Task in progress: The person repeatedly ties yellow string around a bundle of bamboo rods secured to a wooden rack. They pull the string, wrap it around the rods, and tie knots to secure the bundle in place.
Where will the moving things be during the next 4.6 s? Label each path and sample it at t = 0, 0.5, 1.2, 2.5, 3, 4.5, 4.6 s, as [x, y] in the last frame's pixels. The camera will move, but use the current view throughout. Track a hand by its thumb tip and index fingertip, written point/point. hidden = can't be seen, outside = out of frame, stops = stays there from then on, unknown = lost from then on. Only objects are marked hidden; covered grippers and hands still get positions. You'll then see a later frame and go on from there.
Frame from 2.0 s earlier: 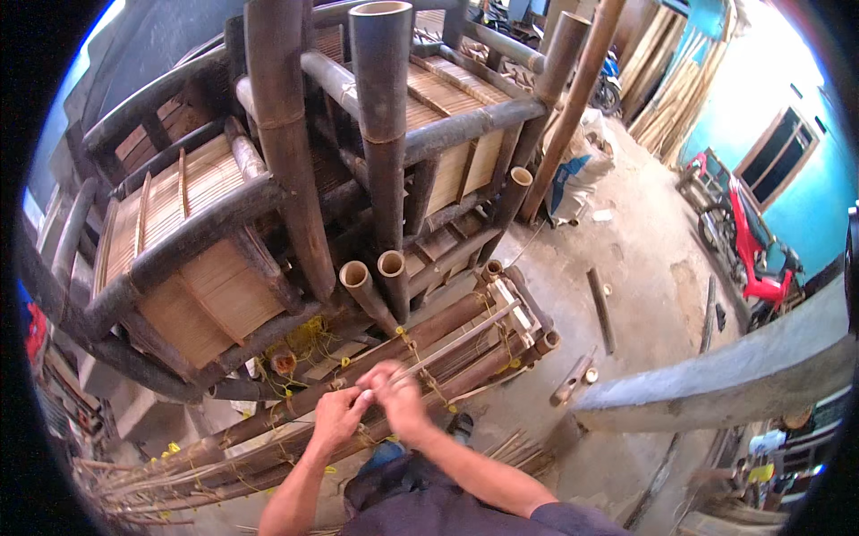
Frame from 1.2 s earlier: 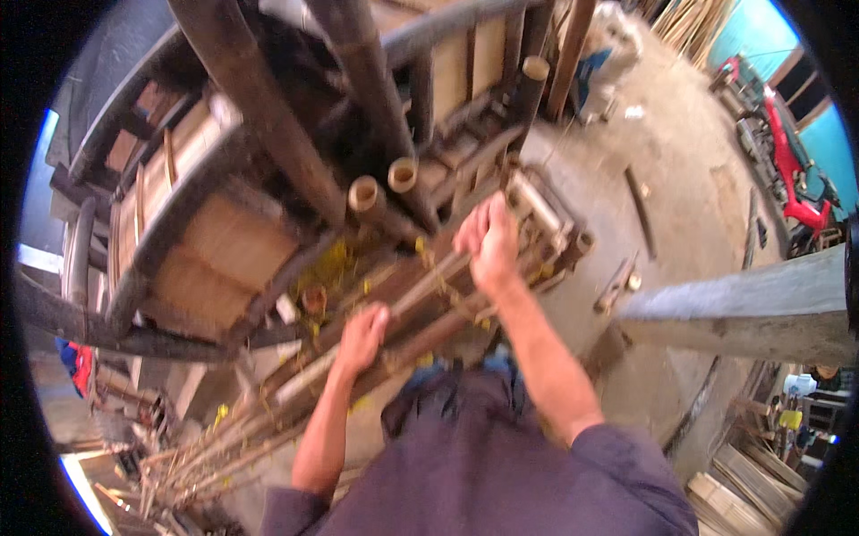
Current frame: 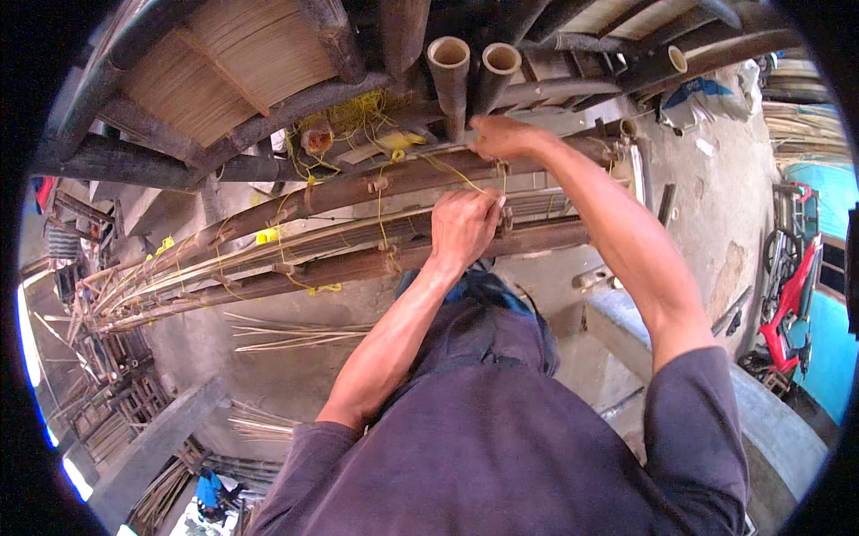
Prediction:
long thin bamboo strip: [369, 225] [344, 241] [422, 219] [333, 260] stops
yellow string bundle: [400, 141] [439, 88] hidden hidden hidden hidden hidden
yellow string bundle: hidden hidden [615, 280] [629, 265] hidden hidden hidden
left hand: [499, 205]/[496, 198] [497, 105]/[493, 121] [573, 204]/[571, 196] [599, 138]/[592, 118] [414, 497]/[459, 462] [399, 493]/[441, 484] [404, 498]/[447, 489]
right hand: [461, 133]/[464, 125] [454, 289]/[451, 287] [615, 248]/[612, 246] [495, 322]/[482, 303] [302, 357]/[302, 354] [310, 402]/[306, 403] [312, 405]/[308, 406]

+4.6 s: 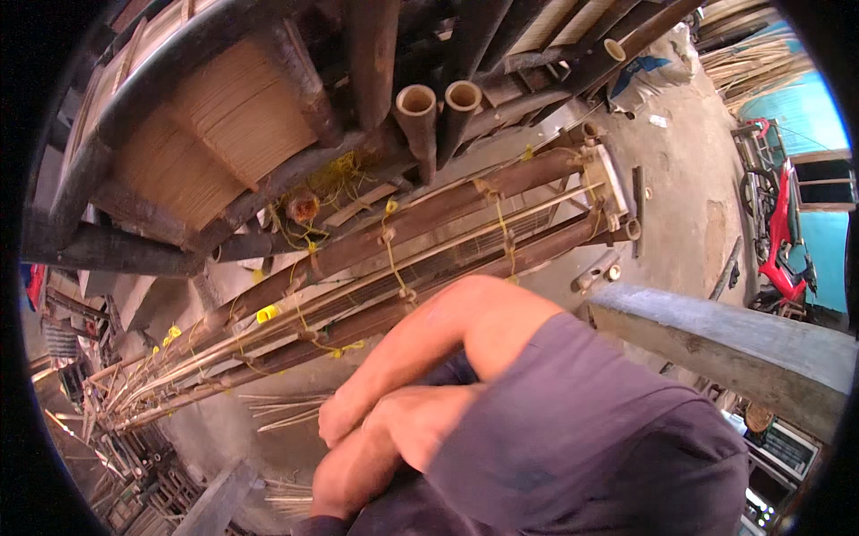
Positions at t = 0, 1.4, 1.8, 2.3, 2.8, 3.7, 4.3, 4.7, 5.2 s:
long thin bamboo strip: [349, 288] [349, 288] [349, 288] [349, 288] [349, 288] [301, 318] [302, 310] [260, 332] [249, 338]
yellow string bundle: hidden hidden hidden hidden hidden [402, 246] [406, 367] hidden hidden
yellow string bundle: hidden hidden hidden hidden hidden hidden [390, 196] [354, 157] hidden
left hand: [512, 478]/[546, 459] [562, 475]/[583, 461] [554, 478]/[571, 469] [475, 466]/[488, 454] outside [387, 272]/[385, 260] [393, 267]/[389, 261] [384, 171]/[383, 187] [304, 314]/[307, 302]
right hand: [352, 438]/[349, 440] [302, 500]/[301, 505] [308, 502]/[305, 504] [348, 435]/[342, 432] [465, 372]/[464, 364] [393, 319]/[385, 310] [390, 338]/[385, 333] [404, 356]/[384, 346] [280, 369]/[283, 363]

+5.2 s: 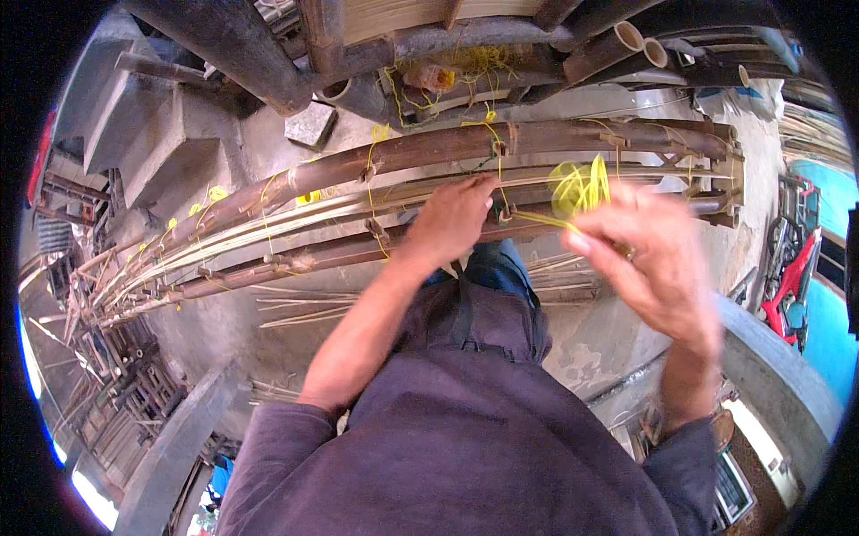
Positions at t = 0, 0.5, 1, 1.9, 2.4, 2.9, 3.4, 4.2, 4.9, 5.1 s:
long thin bamboo strip: [383, 198] [374, 194] [330, 202] [293, 209] [289, 208] [257, 224] [305, 200] [265, 215] [265, 219] [255, 219]
yellow string bundle: [580, 188] [517, 174] [494, 308] hidden hidden hidden hidden hidden hidden hidden
yellow string bundle: hidden hidden hidden [386, 125] [419, 80] [447, 70] [348, 286] hidden hidden hidden
yellow string bundle: hidden hidden hidden hidden hidden hidden hidden hidden [296, 153] [201, 162]
left hand: [493, 186]/[492, 174] [487, 185]/[479, 181] [494, 86]/[486, 101] [387, 194]/[381, 194] [385, 194]/[382, 195] [398, 194]/[399, 189] [385, 190]/[384, 194] [265, 191]/[277, 192] [290, 221]/[291, 215] [253, 159]/[272, 178]
right hand: [549, 242]/[550, 235] [472, 145]/[466, 135] [468, 291]/[448, 265] [385, 135]/[414, 137] [436, 94]/[436, 99] [455, 78]/[455, 86] [362, 281]/[367, 282] [298, 287]/[309, 288] [272, 280]/[272, 274] [279, 295]/[272, 285]

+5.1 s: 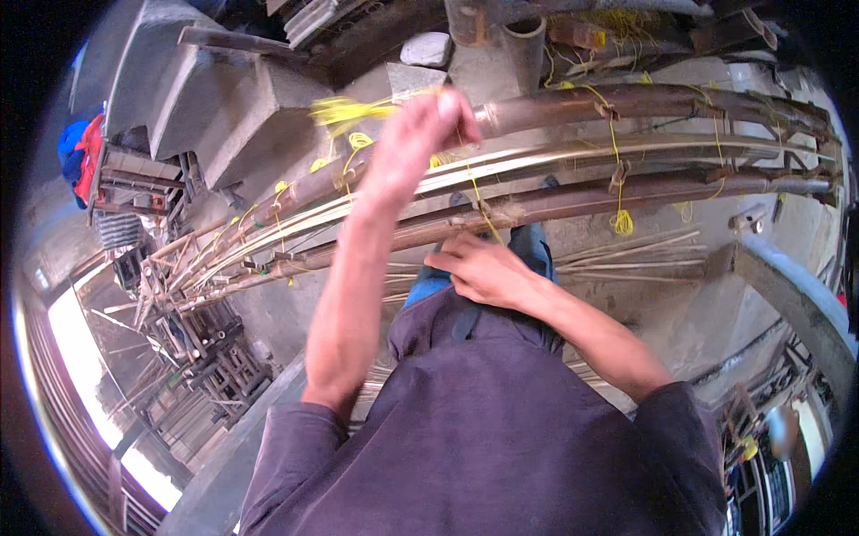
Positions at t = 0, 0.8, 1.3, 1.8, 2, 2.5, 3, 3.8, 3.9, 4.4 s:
long thin bamboo strip: [450, 172] [372, 197] [378, 192] [407, 178] [407, 178] [357, 194] [297, 224] [266, 239] [267, 241] [289, 236]
yellow string bundle: hidden [331, 337] [320, 245] [321, 119] [338, 145] hidden hidden hidden hidden hidden
yellow string bundle: hidden hidden hidden hidden hidden [186, 166] [240, 180] hidden hidden hidden
yellow string bundle: hidden hidden hidden hidden hidden hidden hidden [218, 289] [194, 272] [264, 179]
left hand: [452, 95]/[467, 123] [351, 207]/[357, 195] [360, 209]/[360, 206] [363, 112]/[369, 124] [283, 130]/[295, 126] [294, 231]/[295, 226] [275, 211]/[286, 216] [251, 255]/[258, 248] [256, 251]/[262, 245] [262, 247]/[268, 242]
right hand: [459, 268]/[449, 257] [311, 273]/[321, 260] [319, 219]/[315, 213] [374, 304]/[361, 291] [332, 314]/[343, 278] [232, 197]/[238, 177] [303, 291]/[300, 283] [214, 288]/[219, 282] [186, 264]/[188, 253] [265, 185]/[274, 184]

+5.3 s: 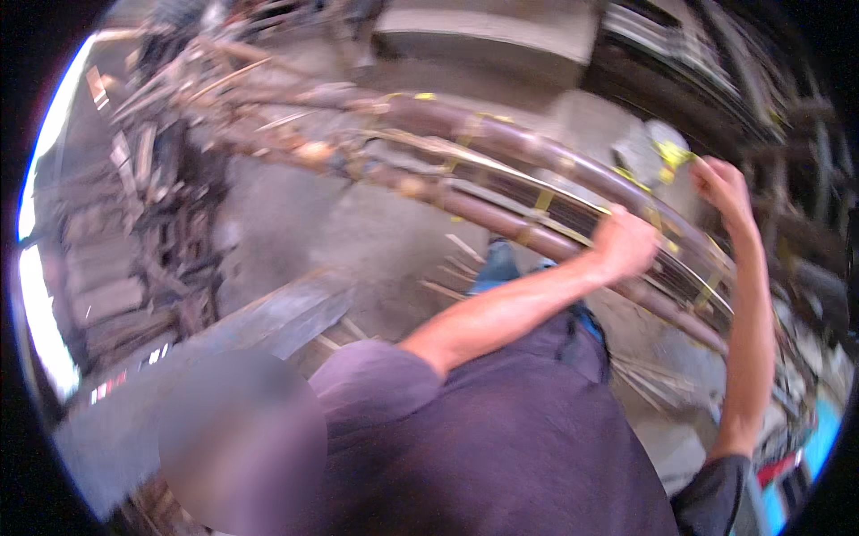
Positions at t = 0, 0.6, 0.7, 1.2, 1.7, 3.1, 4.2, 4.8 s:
long thin bamboo strip: [638, 234] [623, 234] [623, 240] [637, 238] [637, 238] [637, 238] [529, 202] [498, 187]
yellow string bundle: [670, 157] [596, 115] [610, 108] [498, 288] hidden hidden hidden hidden
yellow string bundle: hidden hidden hidden [643, 121] [645, 164] hidden hidden hidden
yellow string bundle: hidden hidden hidden hidden hidden hidden [463, 128] [445, 113]
left hand: [636, 244]/[625, 241] [587, 222]/[580, 216] [592, 223]/[583, 214] [648, 181]/[622, 189] [608, 133]/[593, 128] [529, 114]/[519, 133] [391, 179]/[394, 178] [398, 66]/[398, 75]
right hand: [687, 155]/[686, 171] [608, 124]/[604, 132] [618, 119]/[614, 128] [504, 304]/[506, 310] [489, 324]/[513, 283] [419, 294]/[414, 259] [339, 243]/[340, 228] [416, 300]/[416, 274]

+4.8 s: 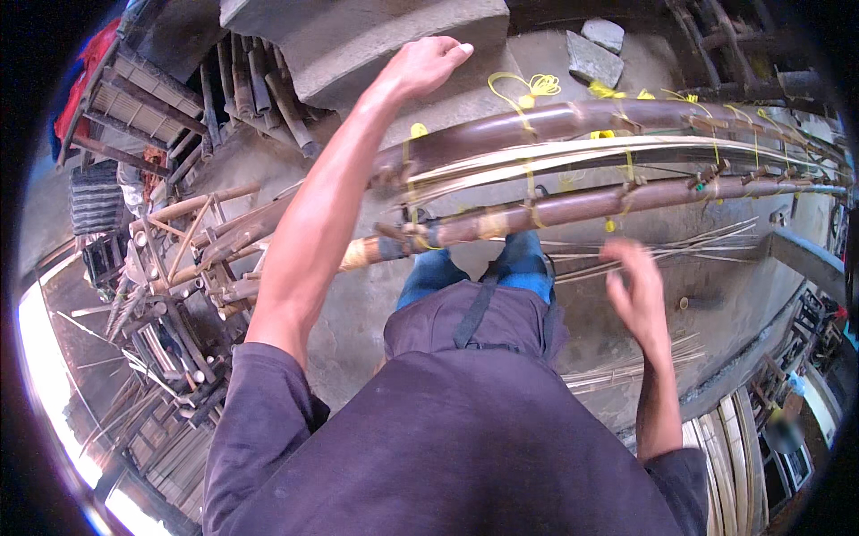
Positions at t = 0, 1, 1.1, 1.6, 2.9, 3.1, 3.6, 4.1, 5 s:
long thin bamboo strip: [638, 143] [616, 146] [606, 140] [613, 147] hidden hidden hidden hidden hidden
long thin bamboo strip: hidden hidden hidden hidden hidden hidden [615, 270] [619, 271] [804, 224]
yellow string bundle: [417, 131] [389, 31] [355, 52] hidden hidden hidden hidden hidden hidden
left hand: [467, 53]/[460, 65] [426, 195]/[426, 194] [418, 197]/[417, 195] [431, 85]/[420, 103] [431, 293]/[433, 288] [569, 283]/[570, 273] [705, 210]/[706, 173] [694, 191]/[689, 157] [705, 203]/[686, 202]
right hand: [607, 278]/[599, 254] [422, 109]/[429, 120] [401, 127]/[407, 138] [399, 283]/[410, 282] [535, 333]/[554, 320] [561, 329]/[567, 323] [606, 266]/[601, 268] [584, 287]/[579, 287] [564, 309]/[564, 311]

